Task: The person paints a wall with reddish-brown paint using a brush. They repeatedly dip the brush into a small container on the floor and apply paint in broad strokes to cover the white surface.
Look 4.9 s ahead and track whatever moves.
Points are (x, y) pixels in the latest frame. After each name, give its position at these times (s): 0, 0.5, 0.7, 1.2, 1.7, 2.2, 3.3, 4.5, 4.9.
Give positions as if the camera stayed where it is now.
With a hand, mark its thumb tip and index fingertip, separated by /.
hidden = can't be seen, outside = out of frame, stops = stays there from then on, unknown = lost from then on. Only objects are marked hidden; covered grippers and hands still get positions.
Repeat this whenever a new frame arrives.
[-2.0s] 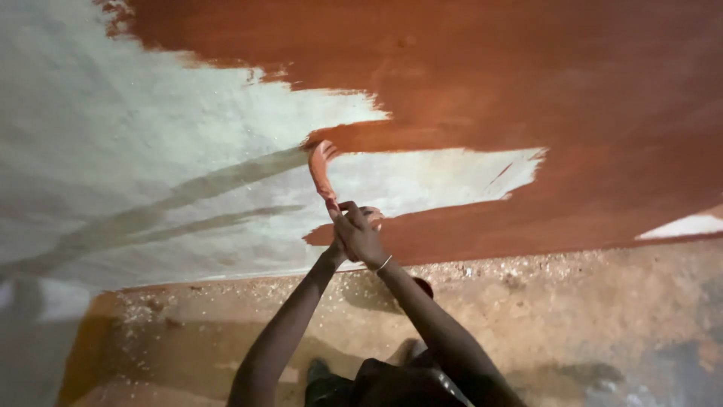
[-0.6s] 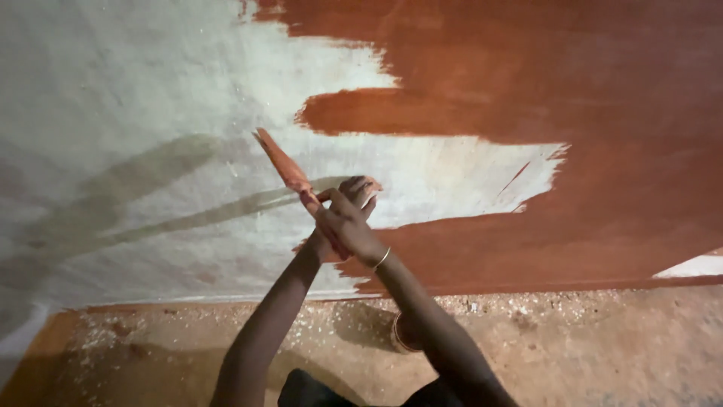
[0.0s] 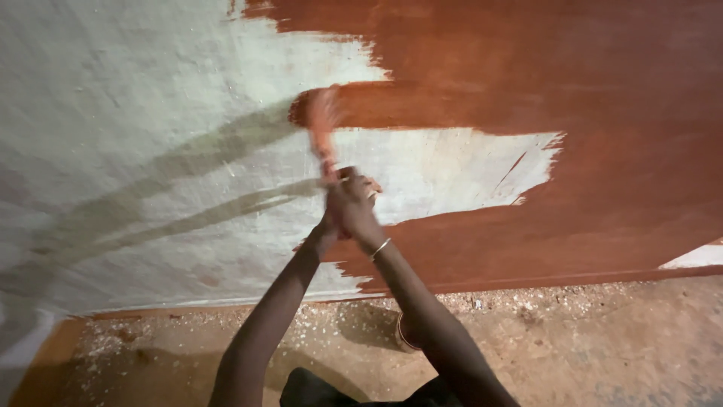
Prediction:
paintbrush with red handle: (325, 158) (441, 160) (345, 170) (489, 192) (463, 193) (411, 214) (520, 206) (384, 191) (341, 192)
left hand: (376, 202)/(378, 186) (372, 199)/(374, 197) (380, 200)/(381, 196) (378, 209)/(380, 206) (395, 223)/(396, 221) (413, 235)/(413, 231) (401, 236)/(401, 234) (349, 224)/(350, 223) (326, 220)/(335, 217)
right hand: (342, 177)/(344, 177) (430, 176)/(428, 179) (357, 190)/(359, 181) (477, 196)/(472, 200) (465, 207)/(460, 204) (432, 227)/(428, 226) (511, 221)/(505, 221) (390, 217)/(390, 217) (339, 213)/(347, 204)

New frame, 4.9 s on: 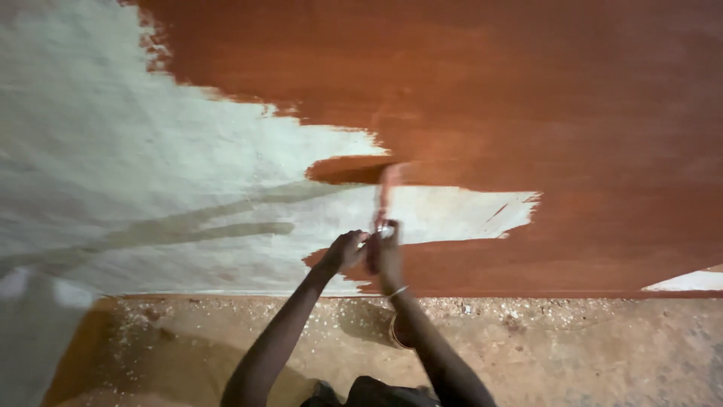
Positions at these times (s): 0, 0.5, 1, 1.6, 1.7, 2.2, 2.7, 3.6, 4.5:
paintbrush with red handle: (382, 213) (453, 229) (364, 217) (350, 229) (424, 224) (404, 240) (516, 250) (485, 365) (417, 327)
left hand: (361, 237)/(370, 235) (360, 247)/(361, 247) (366, 248)/(367, 248) (388, 242)/(392, 243) (393, 248)/(394, 247) (420, 255)/(423, 247) (441, 273)/(442, 270) (416, 329)/(412, 314) (399, 354)/(397, 333)
right hand: (379, 235)/(386, 225) (444, 238)/(440, 242) (376, 240)/(374, 231) (379, 255)/(378, 242) (439, 246)/(432, 238) (437, 261)/(433, 249) (517, 278)/(514, 272) (494, 385)/(493, 387) (418, 335)/(421, 338)

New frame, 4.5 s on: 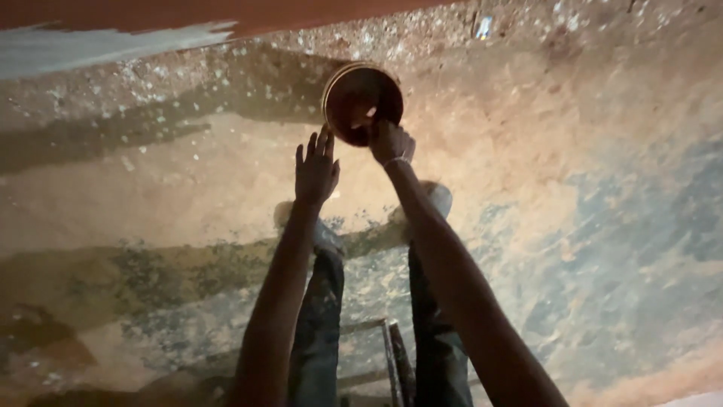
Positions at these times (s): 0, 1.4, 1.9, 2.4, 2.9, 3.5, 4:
paintbrush with red handle: (372, 115) (405, 160) (435, 192) (382, 287) hidden hidden hidden
left hand: (337, 169)/(329, 137) (343, 170)/(329, 129) (363, 184)/(334, 147) (249, 207)/(159, 136) outside unknown
right hand: (372, 133)/(378, 134) (428, 180)/(407, 185) (450, 235)/(428, 224) (427, 366)/(393, 327) unknown

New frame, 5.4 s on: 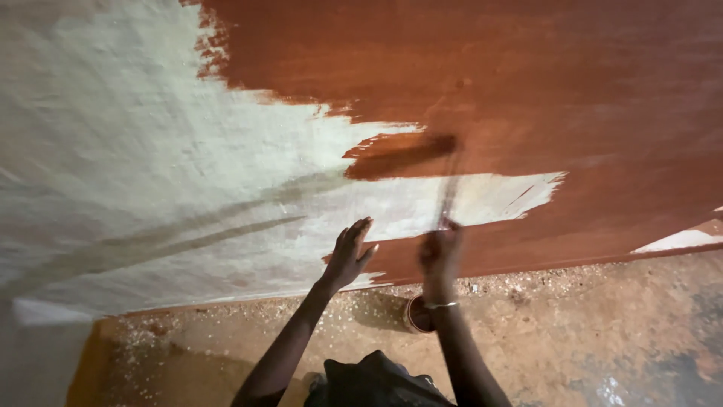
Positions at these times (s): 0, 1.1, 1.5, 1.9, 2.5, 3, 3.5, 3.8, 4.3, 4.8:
paintbrush with red handle: (446, 207) (481, 204) (423, 196) (304, 214) (303, 209) (340, 199) (464, 200) (372, 213) (341, 232) (421, 210)
left hand: (375, 249)/(370, 223) (380, 244)/(377, 222) (361, 249)/(358, 227) (345, 255)/(344, 231) (354, 257)/(354, 231) (371, 244)/(366, 220) (386, 241)/(382, 221) (384, 252)/(380, 230) (384, 253)/(384, 233) (390, 249)/(389, 231)
right hand: (433, 232)/(436, 225) (457, 220)/(461, 212) (422, 222)/(424, 213) (345, 237)/(342, 227) (337, 240)/(331, 231) (364, 242)/(362, 226) (455, 221)/(454, 211) (401, 239)/(394, 234) (372, 254)/(365, 247) (422, 237)/(421, 227)

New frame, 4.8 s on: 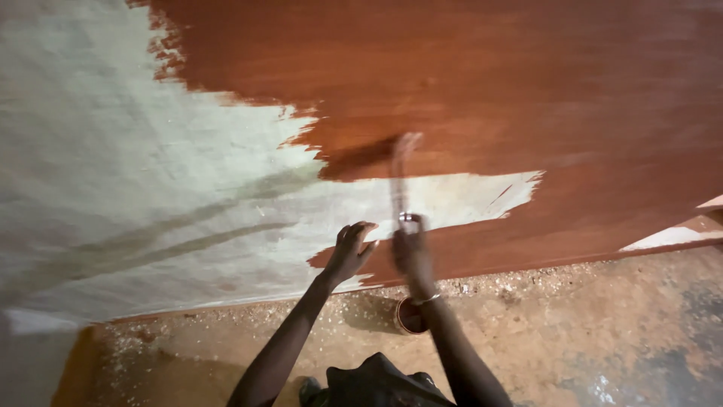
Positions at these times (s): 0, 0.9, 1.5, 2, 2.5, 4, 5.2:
paintbrush with red handle: (402, 206) (409, 174) (398, 186) (318, 209) (340, 209) (412, 217) (407, 209)
left hand: (375, 244)/(374, 227) (363, 231)/(361, 214) (357, 238)/(359, 220) (374, 241)/(376, 226) (393, 239)/(394, 225) (358, 247)/(361, 238) (355, 234)/(357, 217)
right hand: (403, 232)/(403, 222) (405, 205)/(410, 192) (398, 213)/(402, 205) (351, 241)/(351, 230) (369, 243)/(370, 227) (406, 238)/(405, 232) (407, 233)/(404, 227)

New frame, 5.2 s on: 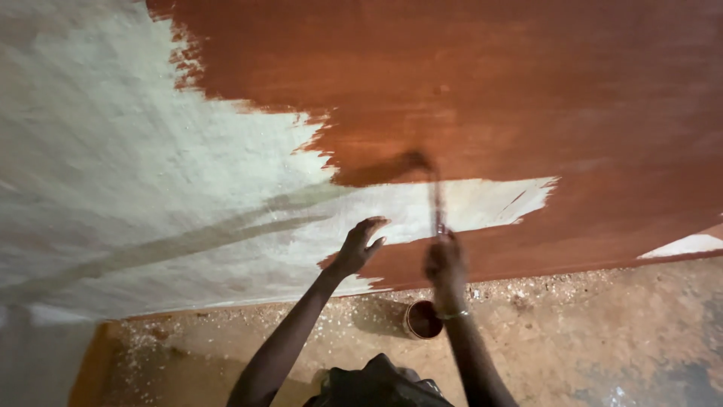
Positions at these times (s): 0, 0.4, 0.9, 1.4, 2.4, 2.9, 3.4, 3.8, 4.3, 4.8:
paintbrush with red handle: (438, 218) (316, 235) (408, 224) (463, 227) (421, 215) (339, 220) (347, 201) (465, 210) (427, 184) (336, 180)
left hand: (383, 241)/(386, 224) (386, 254)/(391, 242) (374, 252)/(376, 241) (373, 250)/(376, 240) (392, 243)/(392, 238) (396, 248)/(401, 237) (379, 243)/(382, 233) (360, 246)/(364, 240) (365, 245)/(369, 238) (362, 241)/(365, 233)
right hand: (439, 242)/(436, 235) (349, 262)/(346, 244) (405, 253)/(405, 245) (445, 243)/(444, 241) (437, 248)/(432, 238) (383, 250)/(379, 236) (375, 236)/(371, 227) (448, 218)/(433, 219) (423, 209)/(417, 217) (367, 212)/(359, 213)

